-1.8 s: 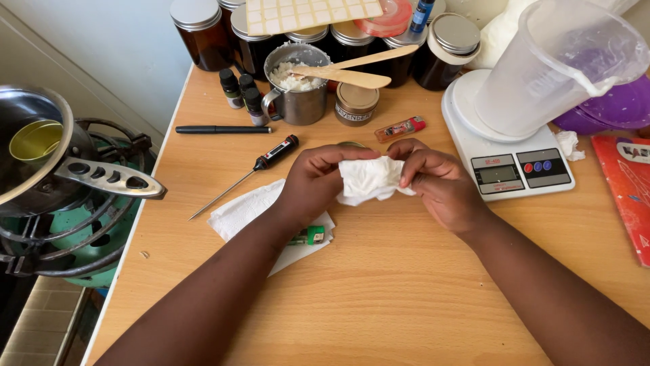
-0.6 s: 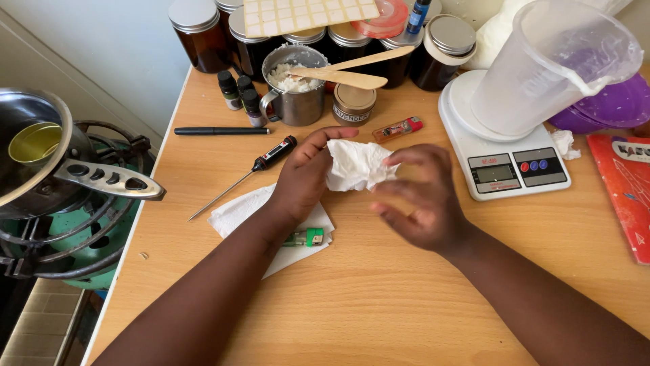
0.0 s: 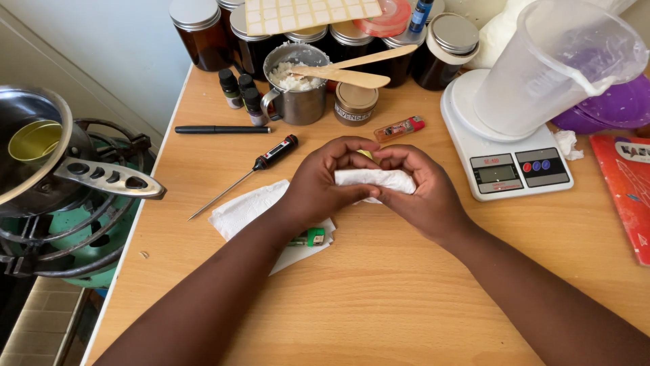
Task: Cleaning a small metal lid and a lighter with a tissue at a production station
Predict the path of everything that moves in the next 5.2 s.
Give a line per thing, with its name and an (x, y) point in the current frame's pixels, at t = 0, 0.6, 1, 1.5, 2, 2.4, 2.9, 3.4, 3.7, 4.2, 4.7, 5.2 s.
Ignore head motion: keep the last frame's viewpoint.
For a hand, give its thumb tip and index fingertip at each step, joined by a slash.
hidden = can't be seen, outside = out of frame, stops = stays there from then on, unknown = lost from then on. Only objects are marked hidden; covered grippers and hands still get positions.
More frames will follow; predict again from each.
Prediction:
small crumpled white tissue: (374, 181) (375, 179) (374, 170) (368, 189) (377, 172) (406, 148) (412, 144) (378, 136) (366, 141) (373, 139) (368, 143) (377, 137)
small gold metal lid: (364, 156) (364, 156) hidden hidden hidden (352, 158) (381, 154) (365, 144) (357, 148) (360, 147) (357, 137) (362, 146)
left hand: (380, 193)/(375, 145) (372, 180)/(368, 166) (364, 171)/(364, 155) (362, 173)/(366, 151) (366, 164)/(358, 144) (358, 182)/(358, 177) (363, 160)/(367, 161) (352, 152)/(357, 152) (352, 155)/(356, 155) (351, 154)/(355, 155) (344, 146)/(350, 145) (352, 153)/(355, 153)
right hand: (371, 192)/(379, 152) (380, 173)/(390, 135) (373, 177)/(378, 165) (389, 186)/(369, 193) (382, 172)/(378, 150) (409, 152)/(411, 127) (412, 154)/(412, 122) (356, 200)/(376, 132) (348, 213)/(363, 141) (350, 211)/(369, 136) (350, 206)/(364, 137) (351, 206)/(373, 132)

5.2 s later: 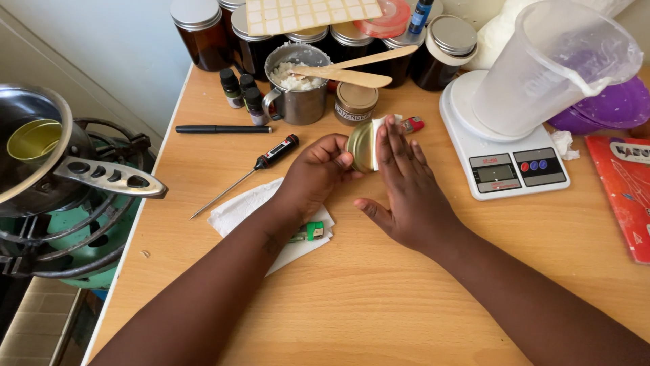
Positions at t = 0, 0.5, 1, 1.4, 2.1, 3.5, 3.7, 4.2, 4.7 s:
small crumpled white tissue: (378, 137) (372, 140) (361, 146) (378, 142) (375, 150) (367, 151) (379, 139) (390, 155) (396, 168)
small gold metal lid: (364, 145) (361, 146) (361, 143) (361, 141) (367, 154) (395, 156) (405, 149) (380, 170) (362, 147)
left hand: (353, 153)/(356, 153) (353, 149)/(357, 150) (357, 159)/(360, 159) (347, 147)/(352, 146) (363, 163)/(359, 170) (380, 179)/(383, 179) (378, 174)/(390, 167) (372, 171)/(370, 165) (382, 178)/(371, 169)
right hand: (352, 205)/(374, 132) (345, 214)/(370, 139) (342, 225)/(358, 148) (351, 209)/(378, 135) (356, 197)/(376, 135) (400, 157)/(370, 152) (405, 155)/(382, 136) (367, 192)/(382, 134) (376, 181)/(386, 177)

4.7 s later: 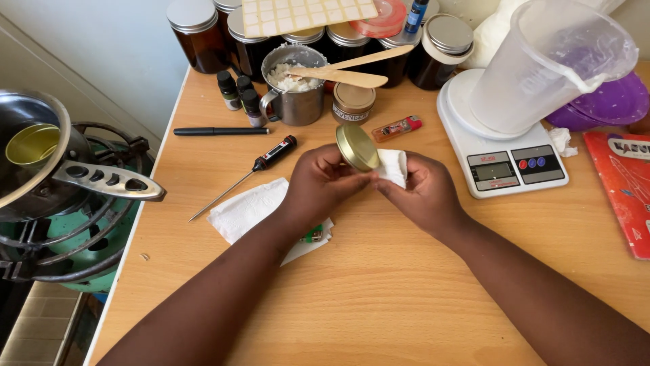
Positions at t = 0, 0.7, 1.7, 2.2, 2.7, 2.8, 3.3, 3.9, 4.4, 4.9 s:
small crumpled white tissue: (392, 167) (373, 170) (372, 162) (377, 156) (374, 148) (372, 153) (386, 152) (382, 195) (394, 147) (385, 147)
small gold metal lid: (357, 146) hidden (362, 149) (363, 153) (370, 165) (360, 151) (379, 174) (383, 159) (380, 154) (368, 143)
left hand: (378, 177)/(367, 168) (371, 186)/(368, 183) (372, 185)/(362, 181) (370, 186)/(366, 182) (372, 189)/(368, 185) (369, 184)/(363, 182) (378, 198)/(375, 195) (375, 184)/(375, 184) (370, 163)/(372, 157) (366, 164)/(363, 162)
right hand: (373, 180)/(383, 176) (382, 183)/(362, 141) (378, 178)/(366, 165) (385, 176)/(370, 164) (384, 173)/(372, 149) (378, 180)/(366, 158) (394, 166)/(381, 150) (398, 157)/(371, 170) (375, 185)/(379, 138) (378, 176)/(383, 134)

